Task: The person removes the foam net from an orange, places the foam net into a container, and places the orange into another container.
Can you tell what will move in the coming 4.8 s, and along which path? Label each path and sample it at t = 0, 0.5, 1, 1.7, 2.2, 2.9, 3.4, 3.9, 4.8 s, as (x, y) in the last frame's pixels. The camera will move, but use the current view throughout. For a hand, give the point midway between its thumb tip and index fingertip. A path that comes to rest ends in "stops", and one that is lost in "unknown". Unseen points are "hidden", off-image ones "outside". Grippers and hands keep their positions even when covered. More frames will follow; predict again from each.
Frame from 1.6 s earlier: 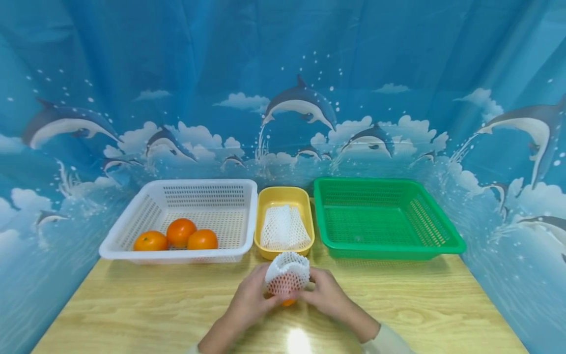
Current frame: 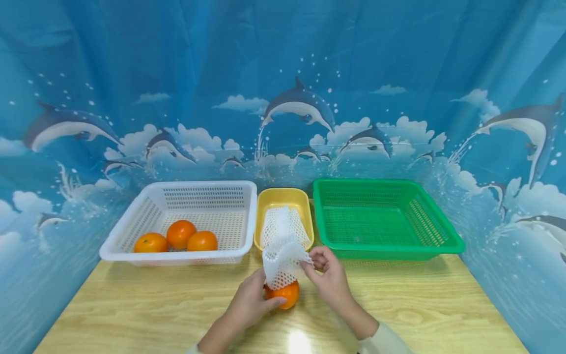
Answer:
white foam net: (286, 262) (289, 239) (281, 219) (276, 218) (272, 221) (274, 223) stops
right hand: (304, 262) (309, 242) (297, 219) (285, 216) (275, 223) (269, 233) stops

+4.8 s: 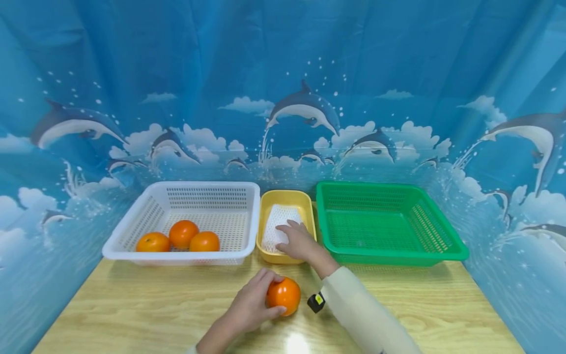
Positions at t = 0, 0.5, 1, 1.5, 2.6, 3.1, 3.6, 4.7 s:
orange: (284, 297) (283, 297) (283, 297) (286, 298) (236, 245) (230, 230) (233, 234) (233, 243)
left hand: (283, 297) (282, 297) (281, 298) (285, 300) (234, 244) (228, 228) (233, 231) (235, 237)
right hand: (275, 236) (261, 225) (249, 226) stops

